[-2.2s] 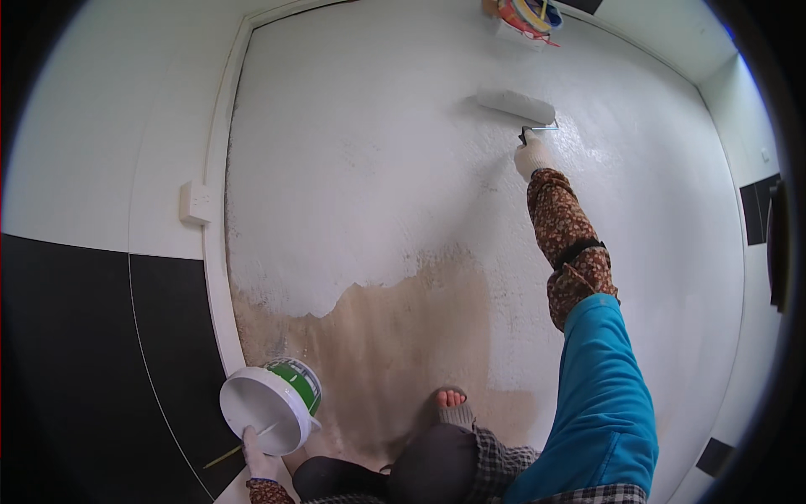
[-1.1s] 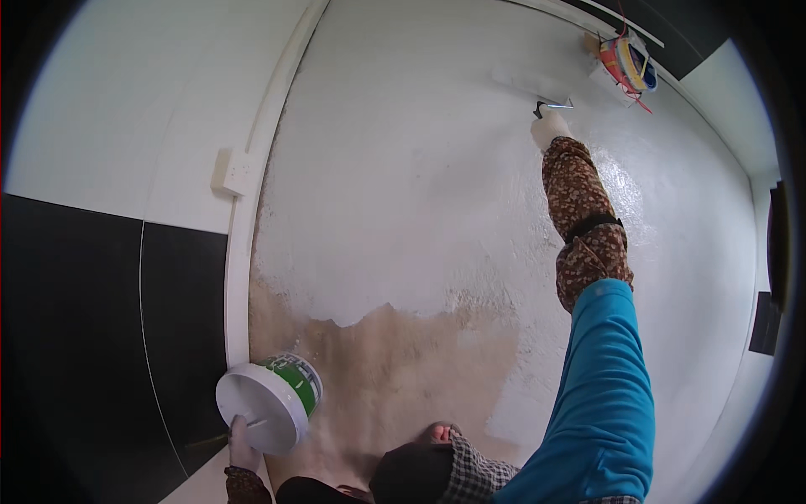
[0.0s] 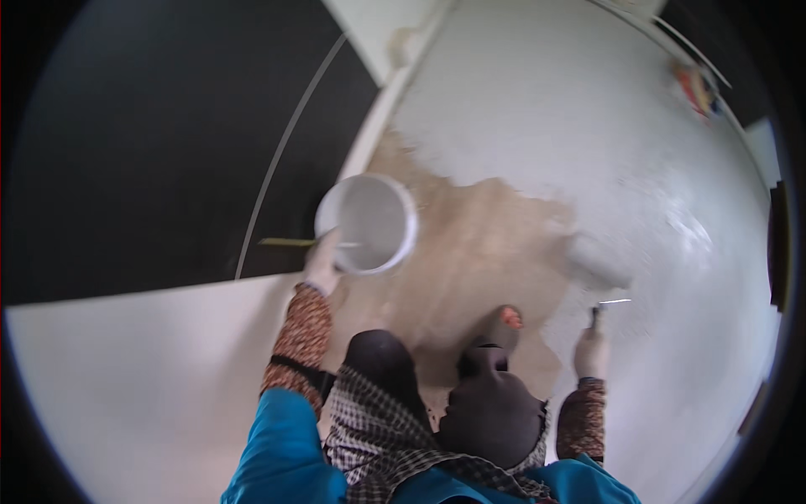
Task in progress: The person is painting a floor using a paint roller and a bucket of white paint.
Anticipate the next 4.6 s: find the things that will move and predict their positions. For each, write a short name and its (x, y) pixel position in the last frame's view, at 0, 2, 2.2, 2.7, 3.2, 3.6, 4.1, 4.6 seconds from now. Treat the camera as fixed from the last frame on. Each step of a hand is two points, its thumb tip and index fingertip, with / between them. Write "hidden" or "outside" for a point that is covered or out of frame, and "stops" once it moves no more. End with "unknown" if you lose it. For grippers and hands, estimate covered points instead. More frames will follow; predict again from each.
paint roller: (600, 270) (619, 141) (614, 146) (572, 193) (576, 72) (573, 40) (528, 112) (512, 106)
white paint bucket with green label: (366, 224) (368, 243) (360, 244) (355, 248) (350, 270) (347, 275) (359, 258) (357, 256)
thin paintbrush: (306, 243) (305, 265) (298, 263) (296, 265) (288, 286) (281, 290) (302, 274) (303, 270)
left hand: (332, 231)/(339, 230) (336, 250)/(346, 248) (324, 252)/(333, 250) (323, 259)/(330, 254) (306, 262)/(315, 263) (304, 265)/(311, 266) (322, 248)/(326, 255) (321, 247)/(327, 259)
right hand: (591, 328)/(603, 300) (609, 161)/(610, 166) (603, 173)/(605, 171) (562, 254)/(578, 232) (572, 115)/(581, 101) (570, 66)/(576, 61) (519, 164)/(535, 144) (504, 156)/(520, 135)

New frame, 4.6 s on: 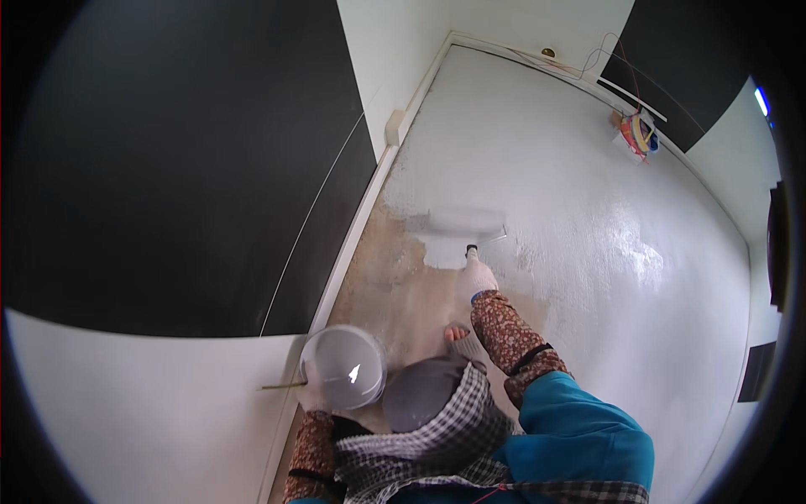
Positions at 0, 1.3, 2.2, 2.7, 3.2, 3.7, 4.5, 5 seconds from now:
paint roller: (469, 224) (440, 138) (399, 239) (437, 144) (448, 113) (413, 215) (456, 134) (467, 131)
white paint bucket with green label: (343, 368) (349, 379) (351, 369) (347, 382) (344, 382) (345, 375) (340, 382) (342, 384)
thin paintbrush: (295, 384) (292, 403) (296, 386) (291, 404) (288, 406) (293, 395) (284, 405) (287, 406)
left hand: (310, 364)/(314, 371) (309, 380)/(309, 378) (313, 363)/(313, 368) (307, 380)/(309, 378) (306, 382)/(309, 381) (308, 373)/(305, 377) (301, 381)/(305, 378) (305, 383)/(305, 382)
right hand: (465, 272)/(476, 248) (434, 168)/(442, 155) (406, 284)/(414, 262) (430, 176)/(438, 163) (441, 145)/(444, 139) (427, 265)/(430, 239) (456, 169)/(460, 155) (474, 167)/(475, 150)

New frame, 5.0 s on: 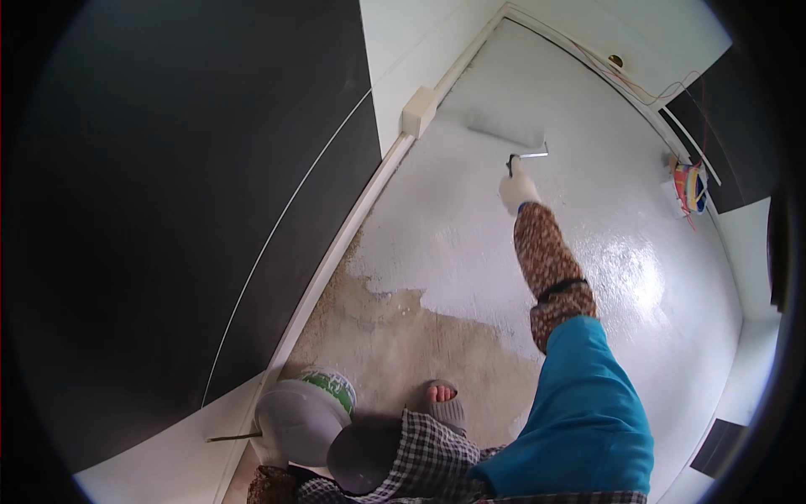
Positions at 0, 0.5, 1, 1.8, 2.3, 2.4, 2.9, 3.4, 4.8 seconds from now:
paint roller: (510, 132) (501, 252) (539, 171) (574, 158) (555, 224) (564, 197) (570, 188) (555, 228) (547, 253)
thin paintbrush: (244, 436) (249, 425) (243, 431) (237, 432) (245, 429) (244, 429) (245, 429) (247, 427) (250, 419)
right hand: (509, 181)/(515, 159) (494, 324)/(511, 289) (535, 225)/(543, 197) (561, 195)/(568, 185) (549, 280)/(560, 255) (554, 249)/(563, 230) (561, 234)/(570, 216) (546, 295)/(561, 268) (545, 310)/(550, 289)

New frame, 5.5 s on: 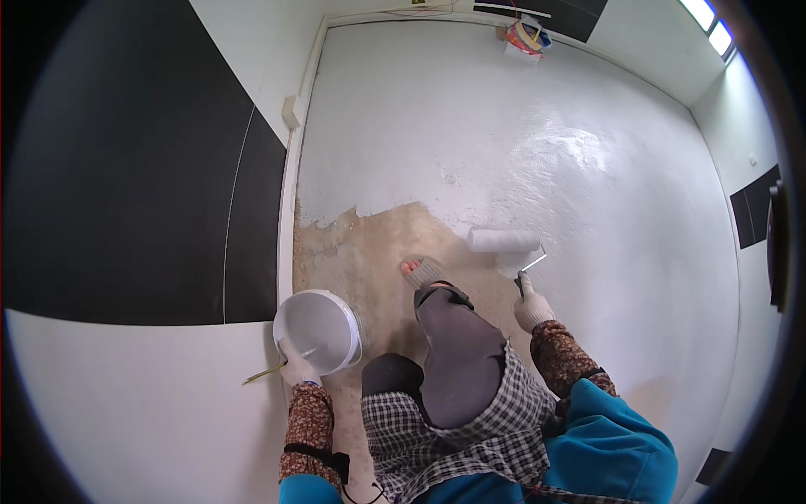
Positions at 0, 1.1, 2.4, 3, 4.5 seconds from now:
paint roller: (508, 246) (519, 117) (467, 217) (419, 102) (414, 166)
white paint bucket with green label: (317, 333) (310, 361) (316, 358) (322, 377) (321, 363)
thin paintbrush: (275, 368) (272, 392) (277, 389) (283, 410) (284, 395)
left hand: (283, 337)/(297, 352) (278, 362)/(287, 374) (281, 363)/(290, 374) (283, 386)/(292, 386) (287, 369)/(297, 376)
right hand: (523, 300)/(527, 274) (519, 140)/(524, 134) (483, 278)/(486, 250) (428, 139)/(431, 121) (422, 214)/(426, 190)

